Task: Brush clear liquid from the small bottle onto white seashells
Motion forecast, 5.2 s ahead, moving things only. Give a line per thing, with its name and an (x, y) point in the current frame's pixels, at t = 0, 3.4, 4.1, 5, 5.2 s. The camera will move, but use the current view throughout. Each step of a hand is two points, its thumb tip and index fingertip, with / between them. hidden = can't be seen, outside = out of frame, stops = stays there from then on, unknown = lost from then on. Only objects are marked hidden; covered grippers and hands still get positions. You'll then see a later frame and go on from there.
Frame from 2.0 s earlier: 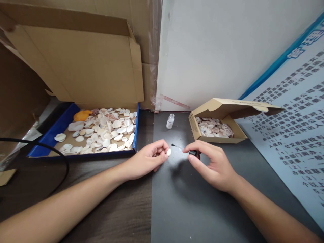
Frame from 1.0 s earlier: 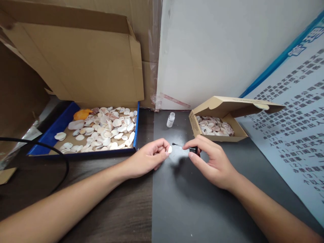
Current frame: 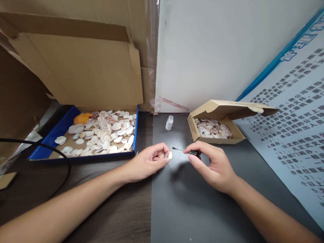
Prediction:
black-capped applicator brush: (186, 152) (181, 156) (186, 147) (182, 150) (185, 145)
left hand: (173, 159)/(169, 160) (106, 143)/(110, 144) (174, 150)/(169, 144) (173, 145)/(168, 147) (175, 145)/(170, 150)
right hand: (188, 156)/(185, 157) (184, 157)/(181, 160) (192, 151)/(187, 148) (187, 155)/(183, 152) (189, 151)/(186, 148)

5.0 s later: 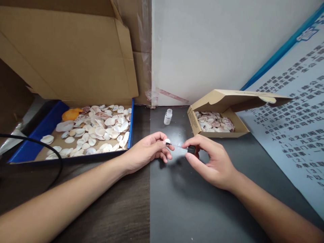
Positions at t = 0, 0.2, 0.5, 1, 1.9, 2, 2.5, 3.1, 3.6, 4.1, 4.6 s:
black-capped applicator brush: (182, 147) (185, 141) (183, 146) (182, 148) (185, 147) (182, 148) (185, 147) (184, 148) (186, 146) (184, 148) (181, 152)
left hand: (172, 142)/(167, 143) (174, 141)/(168, 147) (172, 141)/(165, 149) (173, 147)/(167, 147) (171, 148)/(167, 148) (172, 147)/(167, 148) (172, 148)/(167, 148) (170, 147)/(166, 149) (171, 146)/(167, 149) stops
right hand: (187, 153)/(183, 149) (189, 148)/(186, 144) (187, 153)/(184, 149) (187, 154)/(184, 150) (189, 153)/(185, 149) (188, 154)/(184, 150) (191, 153)/(186, 149) (189, 155)/(185, 151) (189, 154)/(187, 151) (188, 154)/(186, 152) (188, 158)/(186, 156)

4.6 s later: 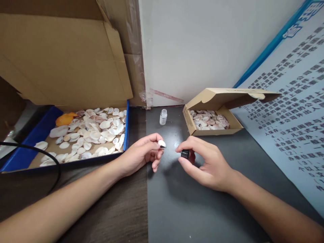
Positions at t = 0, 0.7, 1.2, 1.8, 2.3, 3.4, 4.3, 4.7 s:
black-capped applicator brush: (176, 151) (181, 148) (180, 147) (176, 149) (177, 145) (182, 149) (182, 144) (178, 148)
small white seashell: (162, 144) (162, 143) (162, 140) (162, 139) (161, 139) (167, 153) (165, 149) (164, 147)
left hand: (164, 145)/(162, 147) (165, 144)/(163, 147) (164, 141)/(159, 145) (164, 140)/(161, 143) (167, 143)/(162, 145) (174, 154)/(166, 156) (172, 149)/(164, 155) (170, 149)/(165, 152)
right hand: (182, 157)/(180, 155) (183, 156)/(183, 155) (183, 154)/(182, 154) (180, 156)/(176, 153) (181, 153)/(179, 151) (185, 152)/(186, 146) (186, 149)/(185, 146) (184, 152)/(180, 148)

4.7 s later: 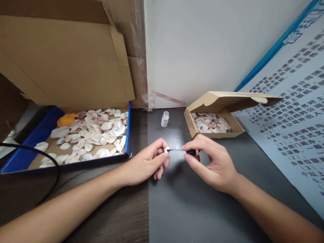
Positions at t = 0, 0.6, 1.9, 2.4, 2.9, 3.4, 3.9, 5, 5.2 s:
left hand: (172, 151)/(168, 155) (173, 152)/(167, 157) (165, 152)/(161, 159) (169, 153)/(162, 156) (168, 149)/(162, 150) (167, 152)/(162, 151) (169, 150)/(163, 151) (167, 155)/(162, 152) (168, 155)/(162, 152)

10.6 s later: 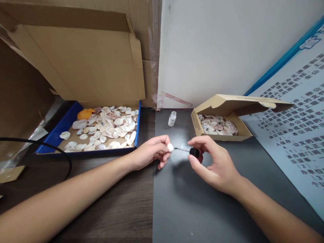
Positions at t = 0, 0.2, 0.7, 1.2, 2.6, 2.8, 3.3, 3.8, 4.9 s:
black-capped applicator brush: (186, 151) (184, 151) (185, 150) (187, 150) (187, 146) (190, 144) (190, 145) (189, 147) (187, 147)
left hand: (172, 149)/(166, 149) (172, 150)/(167, 149) (172, 148)/(167, 148) (170, 146)/(166, 147) (175, 149)/(171, 149) (177, 149)/(172, 150) (180, 151)/(172, 152) stops
right hand: (191, 155)/(189, 146) (191, 155)/(190, 147) (191, 154)/(188, 150) (191, 155)/(190, 153) (193, 151)/(194, 145) (196, 149)/(195, 145) (194, 151)/(195, 146) (194, 152)/(193, 146) (192, 153)/(189, 149)

